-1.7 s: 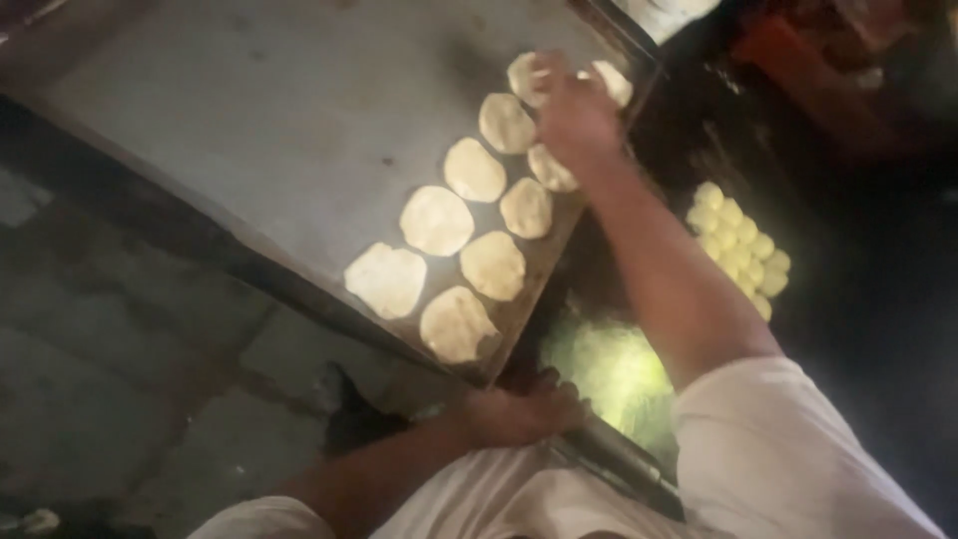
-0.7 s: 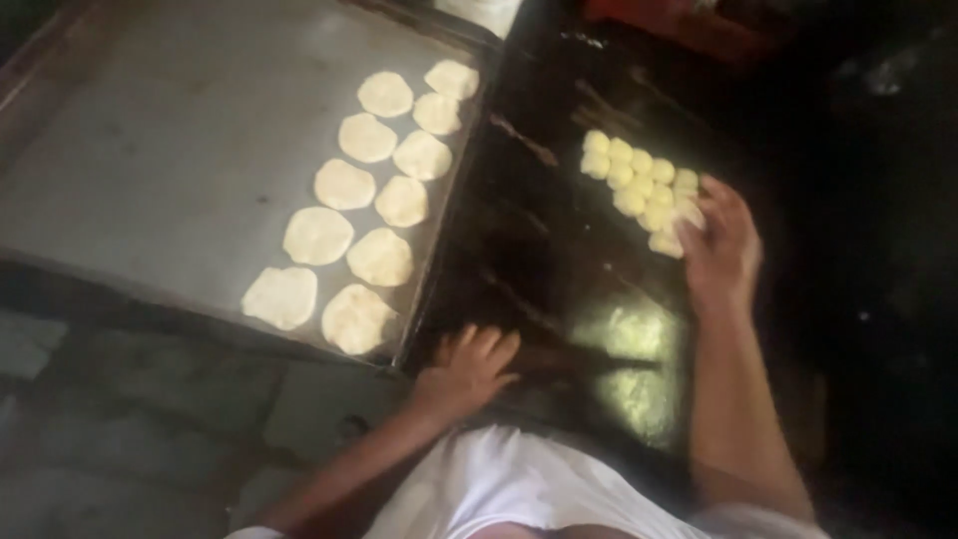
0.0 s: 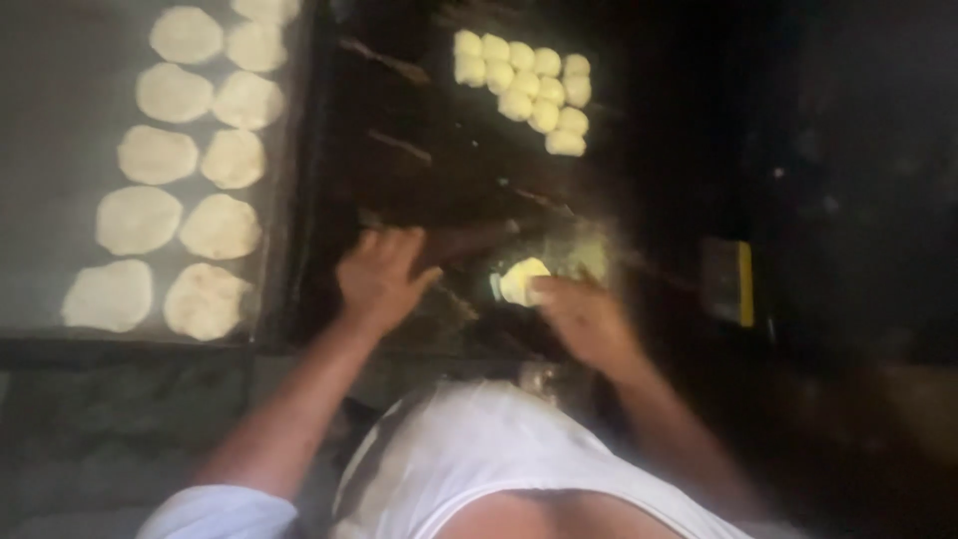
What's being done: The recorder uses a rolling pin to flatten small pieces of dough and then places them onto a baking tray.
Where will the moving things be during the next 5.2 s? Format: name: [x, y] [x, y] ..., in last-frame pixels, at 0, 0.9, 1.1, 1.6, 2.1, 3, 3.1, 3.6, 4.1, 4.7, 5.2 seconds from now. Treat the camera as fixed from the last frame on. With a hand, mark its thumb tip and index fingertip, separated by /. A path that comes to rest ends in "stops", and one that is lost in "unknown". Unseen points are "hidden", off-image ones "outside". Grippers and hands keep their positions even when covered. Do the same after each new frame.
wooden rolling pin: [457, 240] [473, 306] [485, 293] [468, 308] [458, 306] [476, 258] [462, 243] [460, 234] [512, 206] [519, 321] [490, 306]
dough piece: [524, 281] [532, 248] [506, 213] outside outside outside stops
dough piece: [470, 70] [470, 70] [470, 70] [470, 70] [500, 73] [550, 77] [573, 172] [545, 265] [524, 255] [584, 286] [210, 217]
left hand: [430, 268]/[410, 224] [436, 319]/[457, 271] [440, 313]/[452, 262] [425, 312]/[438, 281] [426, 319]/[429, 282] [445, 296]/[436, 248] [447, 272]/[428, 230] [444, 265]/[415, 228] [486, 199]/[468, 178] [484, 336]/[508, 291] [456, 324]/[481, 280]
right hand: [541, 310]/[543, 278] [563, 253]/[567, 238] [552, 202]/[553, 184] outside outside [565, 92]/[568, 55] [589, 181]/[589, 152] [519, 327]/[526, 274] [603, 196]/[599, 194] [577, 247]/[576, 226] [267, 190]/[258, 160]

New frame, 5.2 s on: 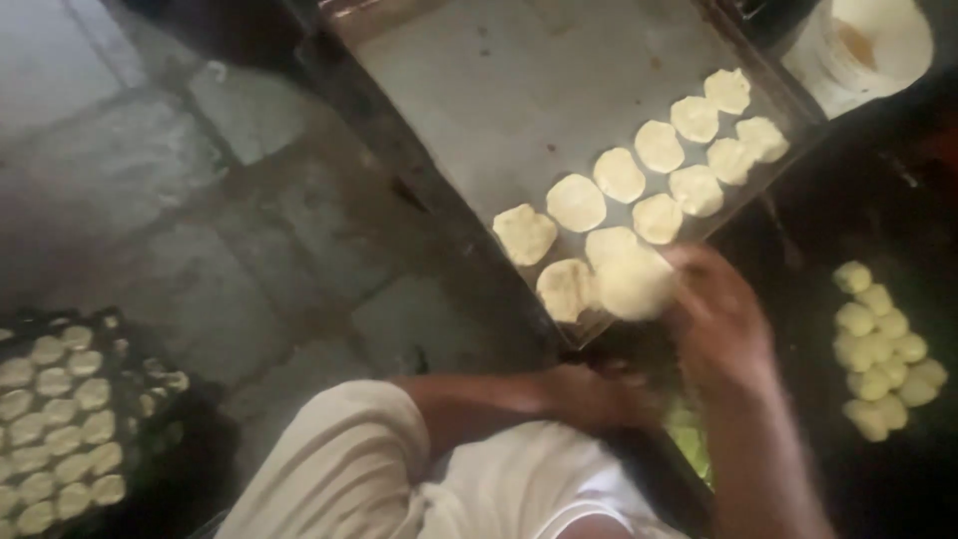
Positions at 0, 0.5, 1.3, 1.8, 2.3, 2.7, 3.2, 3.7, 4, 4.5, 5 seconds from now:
wooden rolling pin: [651, 449] [628, 449] [618, 446] [648, 454] [659, 389] [649, 376] [649, 377] [659, 411] [690, 363] [658, 460] [686, 462]
dough piece: [635, 281] [441, 178] [472, 187] stops
dough piece: hidden hidden hidden [887, 413] [868, 463] outside [895, 500] [895, 500] [895, 500] [790, 445] [745, 328]
dough piece: hidden hidden hidden [887, 404] [853, 437] stops
left hand: [608, 439]/[657, 423] [606, 427]/[628, 418] [597, 429]/[634, 418] [598, 440]/[636, 411] [625, 399]/[625, 354] [613, 390]/[613, 342] [612, 391]/[612, 343] [627, 419]/[632, 365] [676, 352]/[668, 325] [615, 450]/[652, 417] [628, 425]/[675, 410]
right hand: [663, 285]/[665, 261] [471, 185]/[454, 144] [501, 191]/[499, 179] [862, 409]/[885, 409] [751, 440]/[777, 431] [828, 442]/[850, 441] [757, 456]/[769, 429] [746, 482]/[741, 467] [793, 391]/[768, 398] [722, 445]/[736, 430] [762, 335]/[738, 324]

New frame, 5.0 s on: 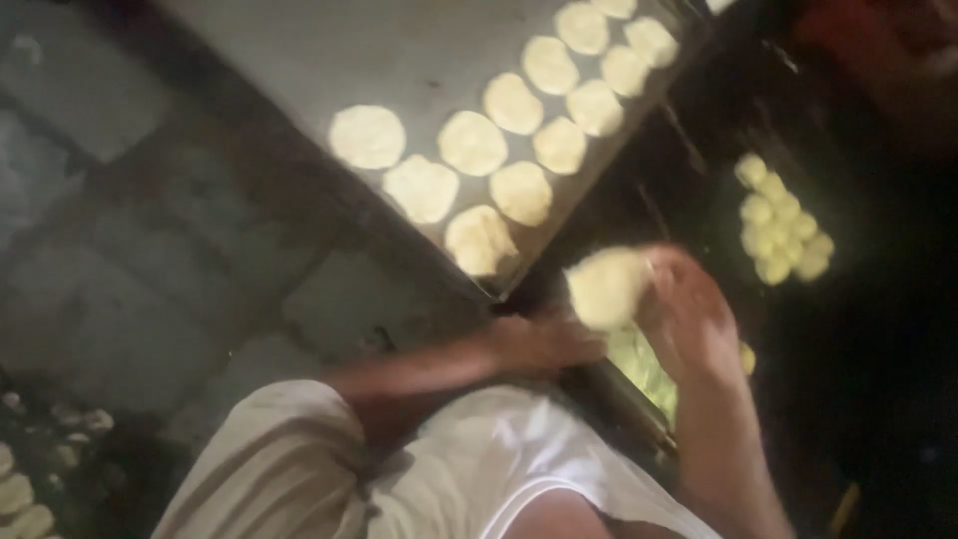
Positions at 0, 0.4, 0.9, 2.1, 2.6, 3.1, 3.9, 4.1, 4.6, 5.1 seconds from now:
wooden rolling pin: [614, 397] [601, 395] [592, 403] [598, 397] [579, 395] [567, 292] [603, 276] [599, 292] [648, 318] [621, 381]
dough piece: [606, 287] [279, 43] [307, 60] [373, 120] stops
dough piece: [747, 359] hidden hidden hidden [704, 334] [684, 325] [660, 353] [656, 355] [640, 358] [672, 355]
left hand: [558, 372]/[599, 350] [570, 382]/[601, 371] [557, 374]/[585, 368] [557, 379]/[582, 356] [531, 395]/[562, 357] [537, 314]/[522, 270] [569, 302]/[564, 260] [567, 307]/[567, 265] [639, 312]/[622, 279] [577, 376]/[607, 343]
right hand: [660, 268]/[639, 260] [402, 134]/[389, 101] [405, 91]/[394, 56] [516, 70]/[501, 55] [682, 340]/[689, 311] [638, 361]/[653, 324] [617, 383]/[643, 342] [622, 390]/[637, 349] [751, 342]/[742, 339] [677, 354]/[689, 346]

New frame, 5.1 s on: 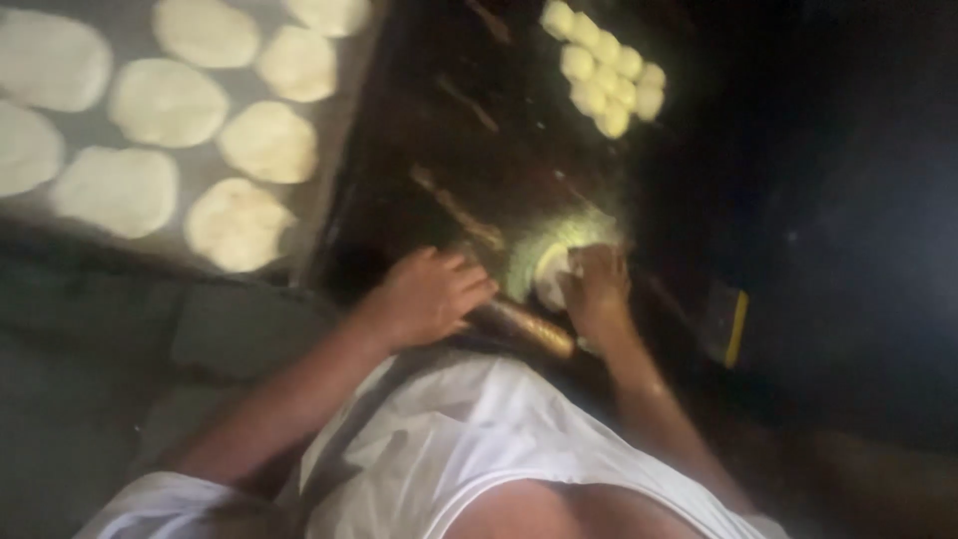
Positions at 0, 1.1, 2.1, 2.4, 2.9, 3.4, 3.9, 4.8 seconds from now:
wooden rolling pin: [512, 319] [496, 308] [497, 273] [492, 242] [552, 294] [543, 318] [522, 329] [456, 349]
dough piece: [557, 275] outside [182, 35] stops
dough piece: hidden hidden [636, 135] [555, 298] [565, 298] [575, 298] [581, 281] outside
left hand: [465, 328]/[488, 282] [446, 315]/[464, 272] [468, 303]/[461, 253] [473, 273]/[456, 231] [518, 309]/[518, 259] [500, 326]/[527, 284] [469, 341]/[497, 297] [431, 350]/[445, 304]
right hand: [566, 271]/[574, 260] [165, 10]/outside [642, 143]/[641, 118] [572, 320]/[568, 275] [645, 304]/[651, 305] [627, 328]/[630, 319] [602, 276]/[608, 261] outside

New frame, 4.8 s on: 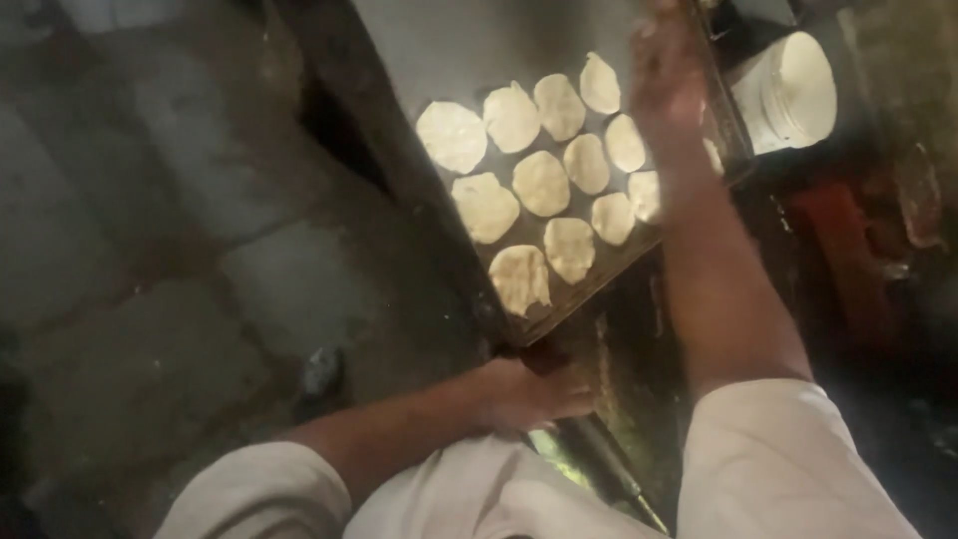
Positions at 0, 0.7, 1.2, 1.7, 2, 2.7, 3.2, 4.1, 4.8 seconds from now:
wooden rolling pin: [591, 446] [621, 427] [631, 375] [637, 380] [629, 447] [603, 469] [633, 443] [635, 443] [629, 385]
dough piece: hidden [807, 332] [749, 457] [648, 449] [631, 472] [648, 457] [707, 285] hidden hidden
dough piece: hidden [755, 318] [755, 318] [755, 318] [755, 318] [755, 318] [755, 318] [755, 318] [659, 457]
left hand: [574, 434]/[594, 403] [575, 424]/[604, 393] [597, 386]/[612, 346] [601, 386]/[620, 352] [615, 455]/[633, 410] [565, 451]/[605, 429] [585, 415]/[621, 405] [585, 419]/[613, 405] [602, 399]/[609, 363]
right hand: [640, 29]/[659, 8] [799, 321]/[816, 317] [731, 454]/[762, 452] [597, 475]/[628, 437] [702, 501]/[697, 499] [661, 463]/[673, 455] [739, 296]/[756, 271] [815, 276]/[819, 267] [653, 480]/[683, 444]

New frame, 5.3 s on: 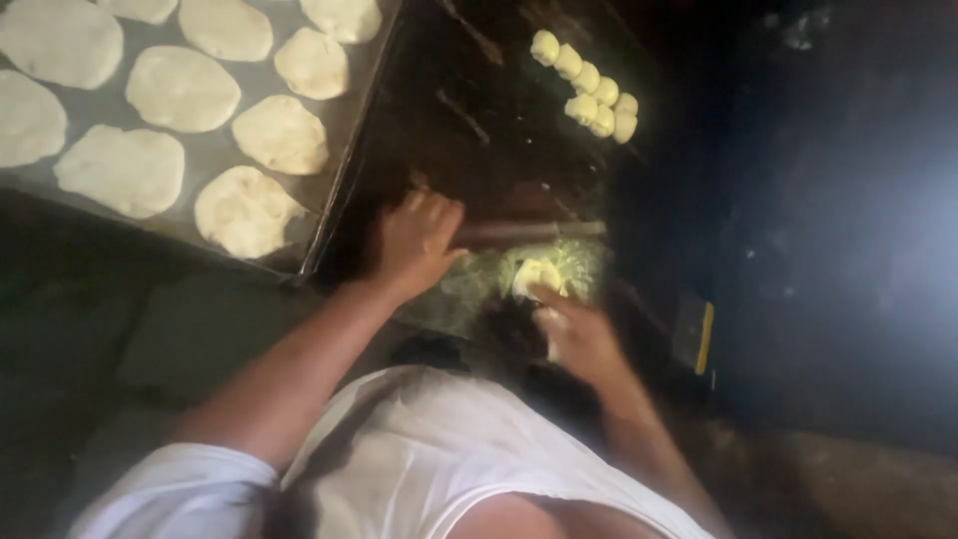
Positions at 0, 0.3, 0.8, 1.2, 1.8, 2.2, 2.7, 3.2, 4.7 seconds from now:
wooden rolling pin: [494, 235] [545, 232] [515, 307] [513, 280] [476, 281] [503, 274] [492, 245] [493, 224] [507, 309]
dough piece: [537, 279] [538, 274] [541, 269] [535, 179] outside hidden hidden hidden hidden
dough piece: hidden hidden hidden hidden hidden hidden [654, 127] [547, 291] [531, 263]
left hand: [460, 247]/[451, 203] [547, 222]/[530, 190] [476, 281]/[500, 270] [457, 294]/[480, 248] [433, 285]/[449, 258] [426, 280]/[460, 251] [457, 274]/[461, 225] [462, 258]/[456, 207] [454, 302]/[480, 265]
right hand: [550, 313]/[551, 289] [653, 240]/[642, 241] [568, 265]/[573, 247] [564, 166]/[559, 152] outside outside [675, 128]/[677, 105] [527, 352]/[542, 291] [555, 251]/[551, 235]

